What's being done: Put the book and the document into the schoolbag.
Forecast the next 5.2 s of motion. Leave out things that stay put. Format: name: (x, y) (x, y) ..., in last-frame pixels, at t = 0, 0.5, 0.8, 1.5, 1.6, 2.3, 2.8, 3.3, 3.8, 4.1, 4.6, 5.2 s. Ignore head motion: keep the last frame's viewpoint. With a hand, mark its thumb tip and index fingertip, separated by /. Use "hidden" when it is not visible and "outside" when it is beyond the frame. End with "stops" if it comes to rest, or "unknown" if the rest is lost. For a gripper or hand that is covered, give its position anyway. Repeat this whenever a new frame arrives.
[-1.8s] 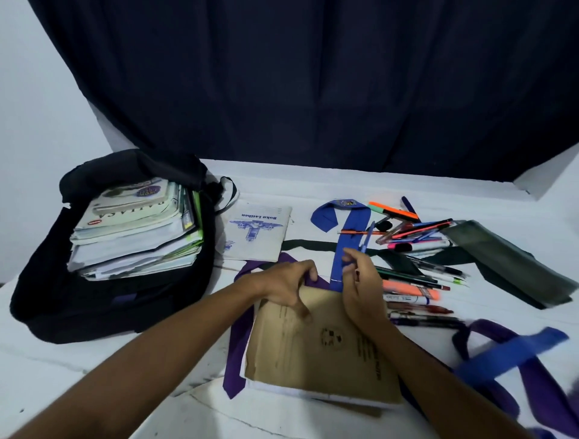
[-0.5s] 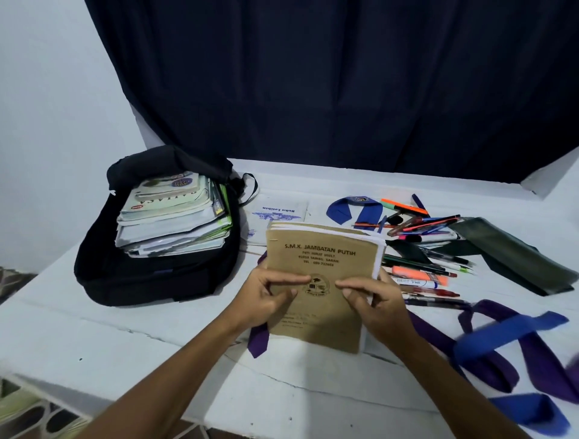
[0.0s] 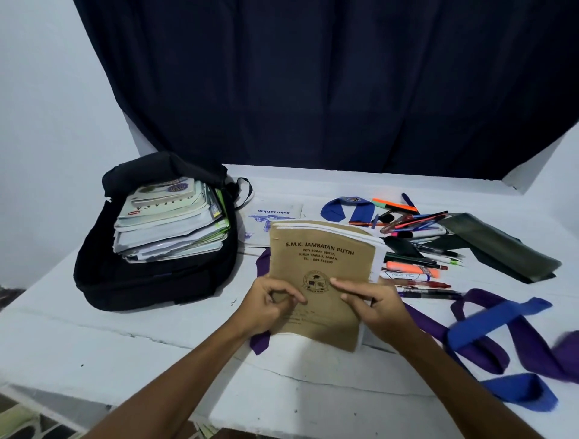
stack of brown exercise books: (321, 284) (337, 261) (342, 216) (235, 270) (219, 269) (164, 191) (158, 185) (145, 181) (152, 183) (160, 184) stops
white exercise book with blue print: (264, 220) (264, 220) (264, 220) (264, 220) (264, 220) (264, 220) (264, 220) (264, 220) (264, 220) (264, 220) (263, 220) (219, 148)
black backpack: (158, 240) (158, 240) (158, 240) (158, 240) (158, 240) (190, 256) (191, 240) (187, 241) (185, 239) (183, 245) (181, 245) (184, 241)
left hand: (298, 299)/(306, 301) (305, 285)/(316, 261) (312, 251)/(307, 226) (183, 259)/(202, 223) (168, 252)/(194, 219) (148, 172)/(171, 162) (138, 152)/(173, 145) (136, 165)/(171, 146) (137, 169)/(171, 148) (146, 177)/(174, 153) (148, 176)/(177, 151) (141, 176)/(174, 150)
right hand: (340, 297)/(330, 278) (352, 271)/(349, 247) (346, 235)/(356, 211) (304, 183)/(270, 205) (258, 204)/(237, 221) (178, 196)/(176, 185) (175, 187)/(169, 178) (149, 200)/(156, 184) (162, 196)/(160, 182) (234, 181)/(236, 175) (264, 228)/(282, 209) (219, 143)/(230, 140)

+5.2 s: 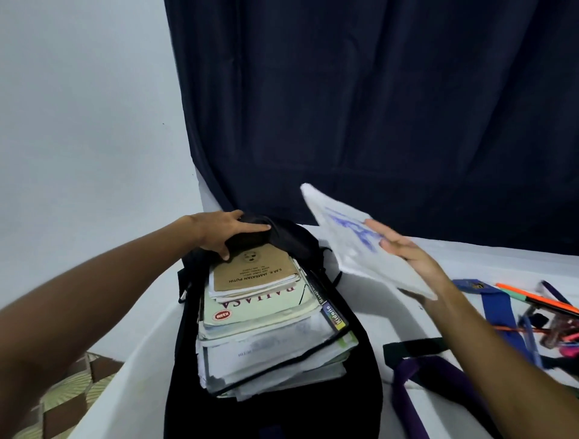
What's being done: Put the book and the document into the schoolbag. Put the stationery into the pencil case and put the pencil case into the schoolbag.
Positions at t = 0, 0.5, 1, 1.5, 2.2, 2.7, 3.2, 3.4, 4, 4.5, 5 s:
white exercise book with blue print: (364, 243) (259, 288) (249, 286) (251, 265) (253, 271) hidden hidden hidden hidden hidden hidden
black backpack: (271, 344) (276, 336) (275, 335) (274, 333) (276, 321) (274, 340) (275, 350) (275, 354) (274, 353) (363, 359) (363, 359)
left hand: (225, 256)/(267, 224) (219, 241)/(268, 217) (221, 241)/(269, 216) (223, 230)/(270, 214) (169, 212)/(170, 222) (134, 245)/(160, 260) (216, 338)/(197, 287) (217, 342)/(198, 289) (297, 303)/(292, 246) outside outside
right hand: (376, 242)/(360, 223) (270, 272)/(276, 260) (234, 321)/(243, 280) (228, 307)/(228, 275) (328, 205)/(322, 217) (363, 225)/(340, 247) (296, 340)/(322, 280) (296, 340)/(323, 282) (383, 336)/(385, 293) outside outside

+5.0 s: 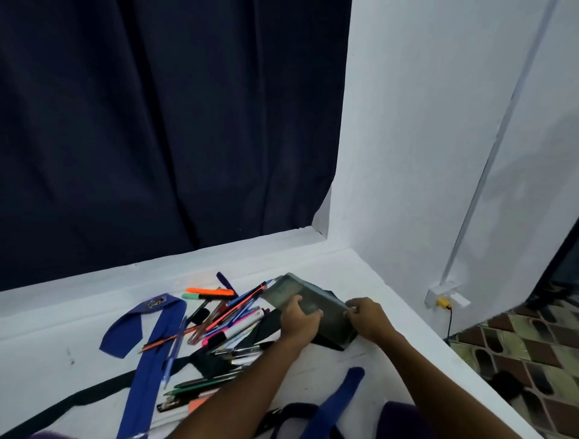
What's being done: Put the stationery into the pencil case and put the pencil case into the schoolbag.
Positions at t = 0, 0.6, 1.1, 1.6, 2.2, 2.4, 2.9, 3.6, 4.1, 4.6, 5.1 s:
grey mesh pencil case with blue zipper: (312, 308) (268, 310) outside outside stops
bunch of white marker and red and purple pens: (227, 426) (227, 426) (227, 426) (227, 426) (210, 431) (207, 431) (200, 415) (177, 374) (190, 395) (203, 374) (139, 399)
left hand: (319, 311)/(301, 296) (242, 328)/(234, 286) outside outside outside/(195, 413) outside/(191, 413) (187, 423)/(178, 431) (165, 396)/(178, 392) (186, 423)/(185, 418) (164, 388)/(179, 396) (57, 424)/(106, 424)
right hand: (346, 313)/(345, 308) (281, 307)/(285, 288) outside outside outside/(220, 434) outside/(219, 436) outside/(217, 436) (214, 383)/(209, 396) (175, 367)/(166, 378) (192, 353)/(196, 337) (115, 395)/(115, 378)

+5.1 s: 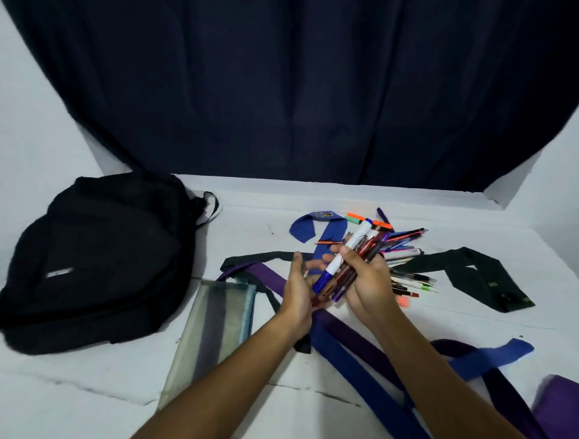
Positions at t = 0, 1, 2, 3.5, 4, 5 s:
grey mesh pencil case with blue zipper: (210, 333) (222, 323) (239, 351) (270, 316) stops
bunch of white marker and red and purple pens: (349, 261) (253, 334) hidden hidden hidden hidden
bunch of orange highlighter, pens and pencil: (402, 300) (402, 300) hidden (390, 288) (386, 281) (368, 254)
left hand: (303, 253)/(328, 266) (205, 326)/(213, 336) (242, 342)/(240, 345) (348, 288)/(353, 291) (309, 253)/(320, 249) (351, 254)/(342, 243)
right hand: (342, 249)/(341, 240) (245, 320)/(230, 324) (308, 285)/(301, 288) (400, 280)/(393, 280) (381, 296)/(383, 292) (360, 239)/(355, 246)

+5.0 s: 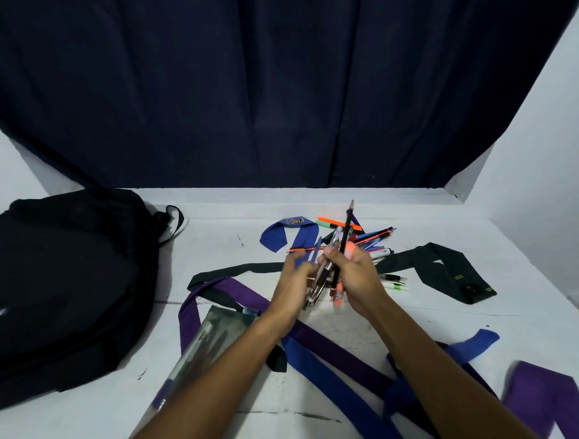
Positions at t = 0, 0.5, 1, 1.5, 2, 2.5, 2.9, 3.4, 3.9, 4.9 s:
grey mesh pencil case with blue zipper: (201, 353) (201, 353) (195, 396) (211, 390) (192, 390) (194, 378) (196, 372) (215, 387) (229, 318) (229, 318)
bunch of orange highlighter, pens and pencil: (335, 262) (321, 265) (267, 333) (283, 345) (271, 384) (216, 367) (197, 363) (230, 375) hidden hidden
bunch of green, white and blue pens: (392, 285) (392, 285) (392, 285) (392, 285) (392, 285) (392, 285) (392, 285) (392, 285) (350, 282) (358, 284)
left hand: (319, 264)/(310, 252) (278, 258)/(293, 264) (241, 413)/(250, 373) (230, 413)/(250, 374) (192, 379)/(220, 357) (184, 400)/(204, 328) (182, 406)/(207, 325) (239, 375)/(250, 344) (316, 264)/(318, 264) (314, 250)/(313, 257)
right hand: (326, 247)/(322, 255) (311, 252)/(306, 244) (254, 320)/(241, 317) (269, 334)/(255, 330) (257, 368)/(236, 374) (212, 346)/(197, 346) (210, 312)/(195, 317) (317, 294)/(309, 297) (347, 295)/(344, 294) (346, 289)/(342, 280)

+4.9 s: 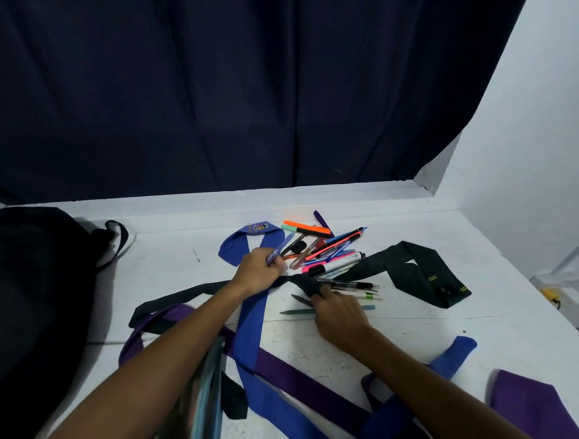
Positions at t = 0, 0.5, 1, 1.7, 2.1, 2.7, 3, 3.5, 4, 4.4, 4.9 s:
grey mesh pencil case with blue zipper: (201, 389) (201, 389) (201, 389) (201, 389) (201, 389) (201, 389) (191, 435) (165, 435) outside outside outside
bunch of green, white and blue pens: (326, 300) (354, 326) (367, 300) (358, 260) (356, 255) (270, 315) (249, 348) (212, 430) outside outside hidden
left hand: (278, 263)/(276, 271) (329, 282)/(331, 285) (345, 279)/(337, 282) (356, 274)/(357, 267) (304, 254)/(328, 266) (221, 318)/(213, 316) (238, 434)/(226, 368) outside/(176, 386) outside/(132, 386) outside/(147, 387) (270, 344)/(274, 333)
right hand: (314, 305)/(310, 293) (352, 337)/(343, 328) (381, 321)/(377, 316) (345, 241)/(345, 250) (351, 224)/(350, 224) (256, 287)/(251, 287) (236, 319)/(228, 312) (201, 409)/(185, 400) (132, 410)/(114, 412) (166, 388)/(146, 391) (351, 302)/(341, 299)

